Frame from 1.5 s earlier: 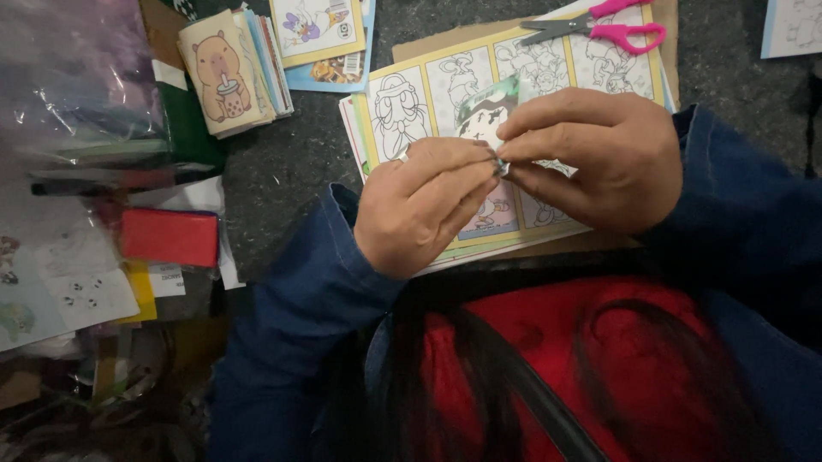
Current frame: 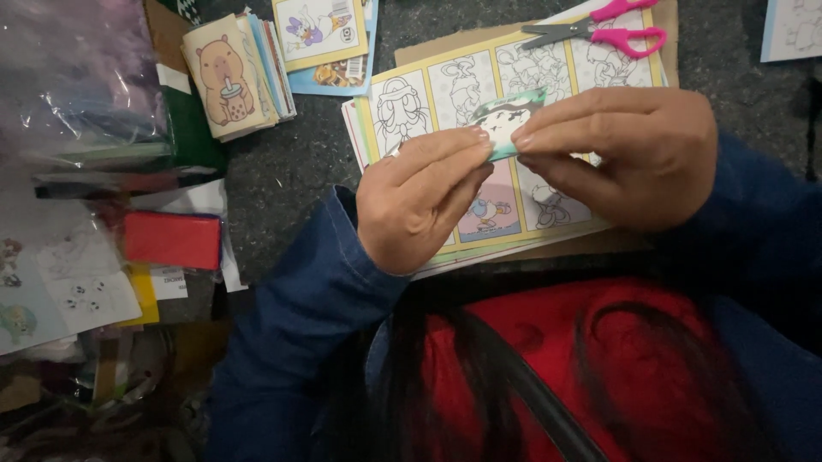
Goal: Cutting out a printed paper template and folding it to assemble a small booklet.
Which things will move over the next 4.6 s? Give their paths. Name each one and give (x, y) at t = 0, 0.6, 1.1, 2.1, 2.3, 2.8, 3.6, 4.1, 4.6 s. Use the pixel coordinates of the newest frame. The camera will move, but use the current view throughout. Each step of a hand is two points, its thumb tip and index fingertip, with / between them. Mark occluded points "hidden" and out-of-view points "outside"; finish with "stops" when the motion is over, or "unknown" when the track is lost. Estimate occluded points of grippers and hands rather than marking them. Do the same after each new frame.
small Lion King booklet: (503, 124) (515, 179) (510, 176) (489, 171) (481, 164) (487, 170) (480, 179) (481, 177) (510, 155)
left hand: (483, 171)/(483, 145) (484, 174)/(486, 132) (482, 166)/(488, 141) (491, 171)/(498, 118) (493, 175)/(519, 145) (482, 176)/(521, 148) (490, 197)/(519, 175) (497, 195)/(520, 145) (485, 167)/(500, 158)
right hand: (535, 169)/(533, 145) (533, 164)/(524, 136) (537, 145)/(525, 131) (541, 149)/(527, 133) (535, 151)/(524, 131) (539, 168)/(525, 136) (530, 173)/(516, 140) (531, 170)/(532, 149) (555, 123)/(563, 117)

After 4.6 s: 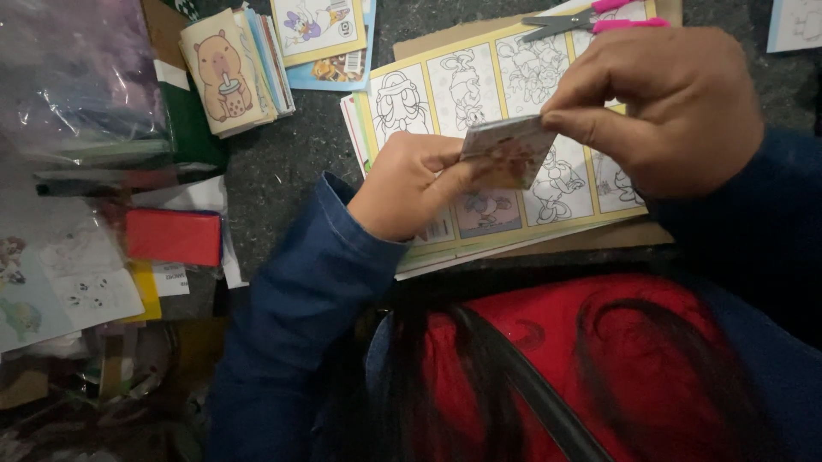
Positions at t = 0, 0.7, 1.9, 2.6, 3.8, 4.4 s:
small Lion King booklet: (506, 153) (525, 107) (495, 149) (485, 166) (469, 70) (475, 53)
left hand: (482, 166)/(497, 156) (479, 150)/(448, 159) (470, 137)/(476, 104) (468, 137)/(478, 132) (449, 114)/(453, 127) (452, 115)/(452, 129)
right hand: (549, 121)/(557, 114) (582, 57)/(587, 64) (539, 107)/(536, 105) (523, 164)/(545, 161) (520, 124)/(527, 127) (518, 109)/(523, 115)

